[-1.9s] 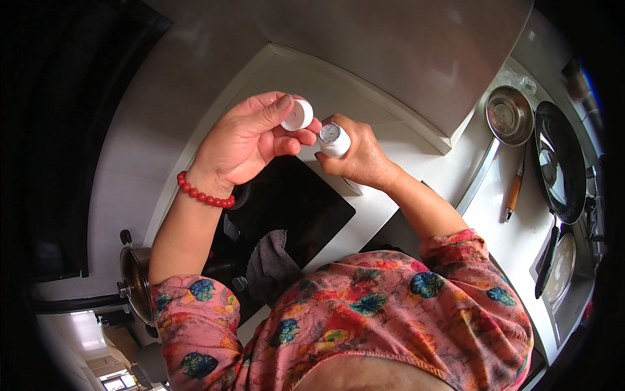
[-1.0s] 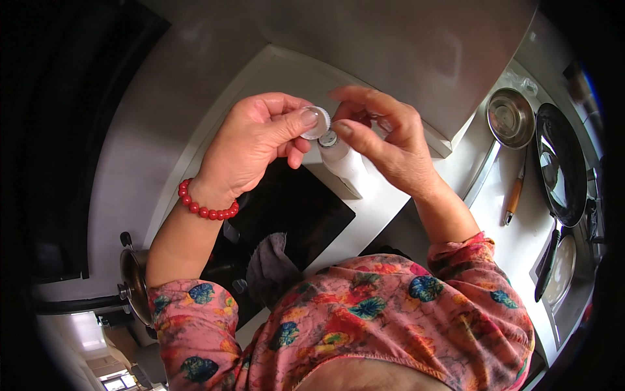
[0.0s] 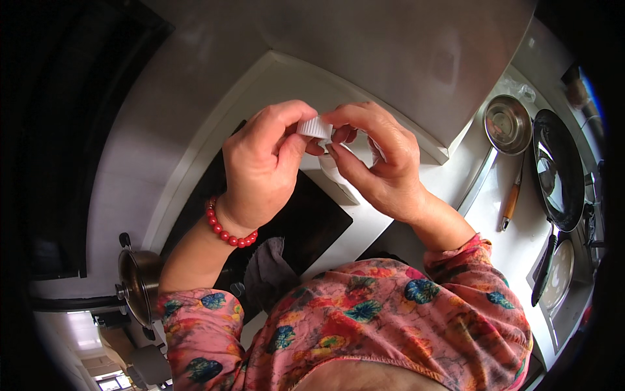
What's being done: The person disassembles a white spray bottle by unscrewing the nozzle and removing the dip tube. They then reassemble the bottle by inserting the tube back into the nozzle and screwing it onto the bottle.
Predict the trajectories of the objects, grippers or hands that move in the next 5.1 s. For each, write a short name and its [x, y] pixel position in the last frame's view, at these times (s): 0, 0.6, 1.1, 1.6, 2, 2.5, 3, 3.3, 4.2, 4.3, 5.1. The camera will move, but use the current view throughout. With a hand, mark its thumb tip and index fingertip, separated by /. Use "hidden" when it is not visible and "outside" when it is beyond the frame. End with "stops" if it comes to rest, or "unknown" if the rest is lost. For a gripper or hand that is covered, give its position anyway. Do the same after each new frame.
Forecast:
white ribbed screw cap: [314, 128] [311, 157] [302, 157] [284, 163] [234, 161] [244, 178] [242, 179] [232, 173] [221, 176] [222, 175] [227, 168]
white trigger spray nozzle with dip tube: hidden [291, 127] [291, 127] [291, 127] [291, 127] [293, 138] [278, 72] outside hidden hidden hidden
left hand: [302, 129]/[310, 113] [297, 163]/[281, 144] [288, 182]/[279, 146] [268, 169]/[264, 147] [224, 168]/[221, 158] [236, 182]/[234, 176] [237, 184]/[232, 178] [228, 179]/[221, 174] [217, 182]/[212, 176] [218, 181]/[213, 175] [223, 174]/[217, 169]
right hand: [333, 144]/[333, 119] [327, 179]/[331, 149] [313, 176]/[319, 153] [301, 176]/[293, 150] [325, 103]/[321, 96] [307, 132]/[289, 129] [297, 70]/[283, 58] outside unknown

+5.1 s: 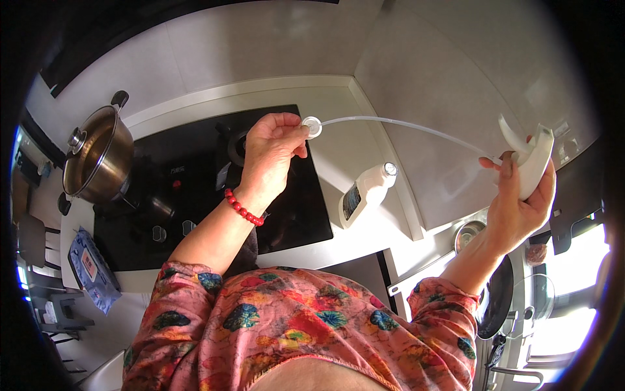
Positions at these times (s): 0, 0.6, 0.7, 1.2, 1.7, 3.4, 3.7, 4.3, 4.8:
white ribbed screw cap: [311, 127] [312, 127] [313, 127] [344, 136] [377, 138] [376, 154] [377, 159] stops
white trigger spray nozzle with dip tube: [532, 161] [522, 179] [520, 183] [481, 172] [407, 132] [403, 155] [403, 162] [382, 158] [382, 157]
left hand: [306, 129]/[300, 121] [308, 129]/[303, 123] [309, 128]/[304, 123] [339, 136]/[334, 129] [383, 147]/[378, 131] [366, 140]/[374, 148] [366, 144]/[371, 145] [370, 166]/[372, 160] [365, 164]/[367, 159]
right hand: [510, 156]/[534, 140] [500, 182]/[529, 152] [498, 187]/[528, 155] [450, 177]/[480, 143] [392, 142]/[407, 116] [378, 162]/[397, 136] [386, 172]/[399, 140] [405, 146]/[382, 142] [385, 152]/[378, 145]

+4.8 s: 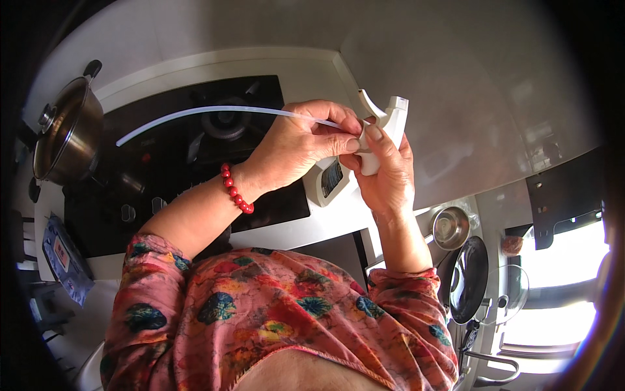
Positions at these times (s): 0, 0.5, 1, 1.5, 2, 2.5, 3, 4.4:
white ribbed screw cap: [364, 138] [369, 143] [359, 152] [341, 149] [332, 133] [326, 138] [319, 140] [314, 144]
white trigger spray nozzle with dip tube: [385, 132] [398, 145] [378, 149] [350, 157] [351, 136] [349, 148] [338, 157] [337, 140]
left hand: [355, 139]/[357, 134] [357, 141]/[365, 139] [354, 149]/[355, 148] [333, 148]/[338, 143] [319, 132]/[326, 127] [317, 138]/[324, 130] [308, 141]/[313, 134] [308, 143]/[311, 141]
right hand: [378, 128]/[369, 120] [363, 155]/[386, 126] [387, 142]/[367, 132] [365, 132]/[330, 154] [369, 147]/[379, 113] [345, 164]/[354, 132] [357, 133]/[324, 156] [341, 136]/[340, 121]

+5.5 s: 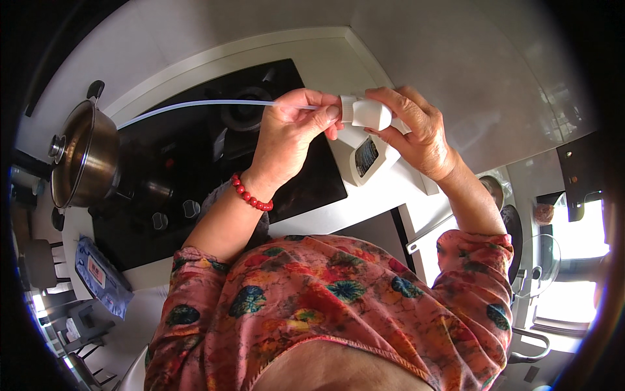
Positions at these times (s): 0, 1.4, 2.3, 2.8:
white ribbed screw cap: [347, 109] [335, 125] [312, 155] [257, 195]
white trigger spray nozzle with dip tube: [371, 114] [360, 139] [330, 161] [271, 196]
left hand: [336, 110]/[341, 104] [333, 138]/[336, 107] [311, 154]/[314, 138] [202, 208]/[207, 201]
right hand: [374, 123]/[371, 91] [367, 102]/[344, 103] [327, 147]/[317, 130] [263, 191]/[259, 173]

